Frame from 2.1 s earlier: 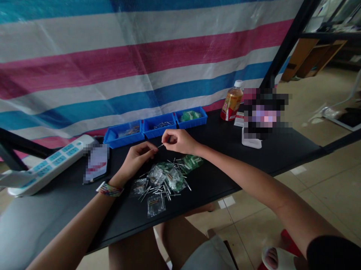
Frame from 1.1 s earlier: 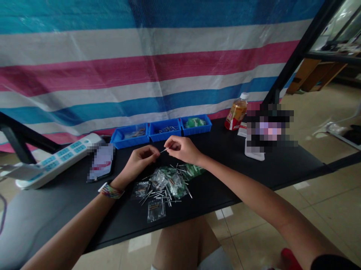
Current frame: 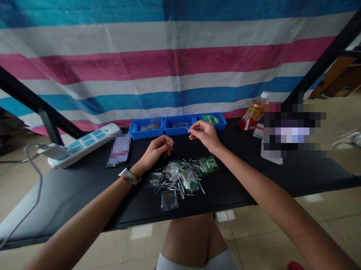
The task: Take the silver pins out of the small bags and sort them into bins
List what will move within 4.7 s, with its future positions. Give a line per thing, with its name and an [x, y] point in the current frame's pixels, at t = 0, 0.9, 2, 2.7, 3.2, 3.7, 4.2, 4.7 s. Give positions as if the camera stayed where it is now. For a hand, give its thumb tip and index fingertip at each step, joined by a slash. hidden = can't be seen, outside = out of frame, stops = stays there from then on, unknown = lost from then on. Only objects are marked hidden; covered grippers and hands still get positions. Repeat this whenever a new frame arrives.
silver pin: hidden [188, 157] [179, 145] [179, 146] [184, 153] [178, 149] [178, 146] [178, 145]
right hand: [188, 130]/[190, 130] [192, 155]/[190, 155] [181, 145]/[184, 143] [180, 146]/[185, 144] [189, 139]/[187, 137] [182, 152]/[182, 151] [179, 147]/[182, 145] [181, 145]/[183, 143]

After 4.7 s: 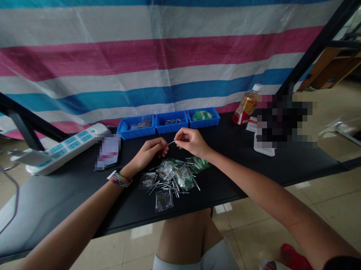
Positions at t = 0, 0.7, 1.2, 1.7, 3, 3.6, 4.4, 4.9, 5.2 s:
silver pin: [171, 143] [174, 132] hidden hidden hidden hidden hidden hidden hidden
left hand: [168, 144]/[167, 150] [168, 145]/[165, 146] [167, 145]/[167, 145] [168, 144]/[167, 145] [167, 144]/[164, 147] [167, 141]/[165, 148] [165, 142]/[164, 140] stops
right hand: [174, 143]/[176, 141] [175, 132]/[177, 129] [181, 147]/[179, 148] [189, 159]/[186, 160] [173, 142]/[178, 141] [174, 144]/[177, 143] [183, 126]/[181, 122] [198, 156]/[195, 152] [200, 159]/[197, 156]

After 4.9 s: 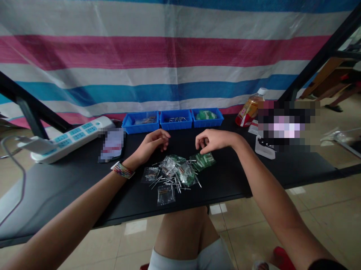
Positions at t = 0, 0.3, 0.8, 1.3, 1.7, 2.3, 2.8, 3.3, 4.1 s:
small green plastic bag: [205, 160] [205, 159] [195, 141] [174, 135] [170, 139] [177, 134] [203, 116] stops
small green plastic bag: hidden hidden [199, 162] [199, 162] [199, 162] [199, 162] [199, 162] [199, 162] [193, 140]
left hand: [169, 140]/[169, 138] [170, 140]/[169, 139] [167, 135]/[172, 139] [174, 141]/[170, 146] [164, 132]/[168, 148] [171, 137]/[172, 137] [169, 137]/[170, 138] [170, 139]/[171, 141] [171, 139]/[172, 140]
right hand: [201, 154]/[198, 150] [201, 157]/[199, 154] [192, 136]/[195, 134] [176, 140]/[178, 135] [178, 143]/[174, 143] [179, 133]/[182, 132] [202, 122]/[202, 120] [196, 151]/[193, 147] [190, 136]/[194, 133]

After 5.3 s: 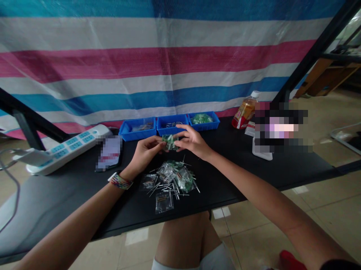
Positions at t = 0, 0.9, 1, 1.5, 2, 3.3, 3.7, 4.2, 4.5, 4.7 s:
small green plastic bag: [170, 143] [202, 118] [202, 118] hidden hidden hidden hidden hidden hidden hidden
silver pin: hidden [179, 141] [179, 141] [175, 144] [170, 147] [172, 146] [170, 143] stops
right hand: [175, 145]/[173, 131] [194, 131]/[187, 130] [186, 138]/[177, 141] [184, 141]/[178, 142] [174, 148]/[167, 144] [173, 147]/[167, 147] [172, 144]/[173, 142] [172, 144]/[176, 143] [174, 143]/[176, 143] [173, 142]/[176, 138]

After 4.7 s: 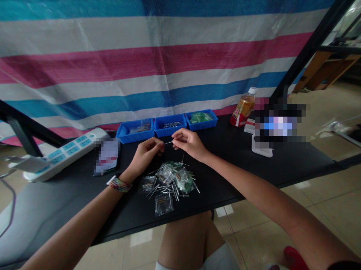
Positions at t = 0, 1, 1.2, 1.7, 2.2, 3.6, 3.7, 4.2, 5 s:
silver pin: [168, 143] [170, 135] hidden hidden hidden hidden hidden hidden hidden
silver pin: [183, 157] [183, 157] [183, 157] [183, 159] [172, 153] [167, 144] [167, 146] [169, 145] hidden
left hand: [166, 143]/[163, 148] [159, 140]/[160, 140] [157, 140]/[158, 139] [158, 141]/[158, 141] [172, 154]/[171, 153] [164, 142]/[165, 148] [164, 142]/[164, 152] [169, 147]/[163, 149] [159, 141]/[160, 144]
right hand: [171, 143]/[174, 139] [174, 138]/[178, 137] [179, 132]/[178, 125] [187, 156]/[184, 158] [172, 155]/[173, 153] [171, 144]/[173, 143] [170, 146]/[171, 144] [169, 143]/[174, 142] [186, 137]/[182, 133]

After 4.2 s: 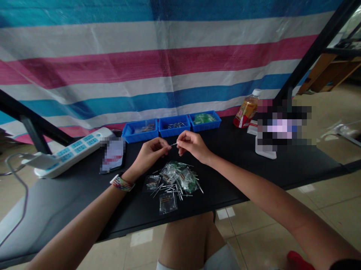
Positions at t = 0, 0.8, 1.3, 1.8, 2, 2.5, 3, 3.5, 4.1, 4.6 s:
silver pin: hidden [203, 157] [195, 155] [187, 152] [176, 150] [172, 148] [174, 146] [173, 147] [178, 134] hidden
left hand: [173, 147]/[168, 149] [163, 140]/[164, 144] [166, 143]/[166, 146] [167, 143]/[167, 146] [168, 144]/[169, 148] [171, 147]/[169, 153] [172, 147]/[169, 150] [172, 149]/[169, 151] [168, 145]/[165, 144] [167, 144]/[164, 145]
right hand: [174, 143]/[178, 142] [189, 138]/[185, 133] [185, 165]/[178, 162] [189, 156]/[184, 153] [180, 153]/[175, 151] [173, 150]/[173, 147] [175, 145]/[178, 143] [176, 148]/[176, 145] [180, 138]/[183, 135] [177, 164]/[175, 161]

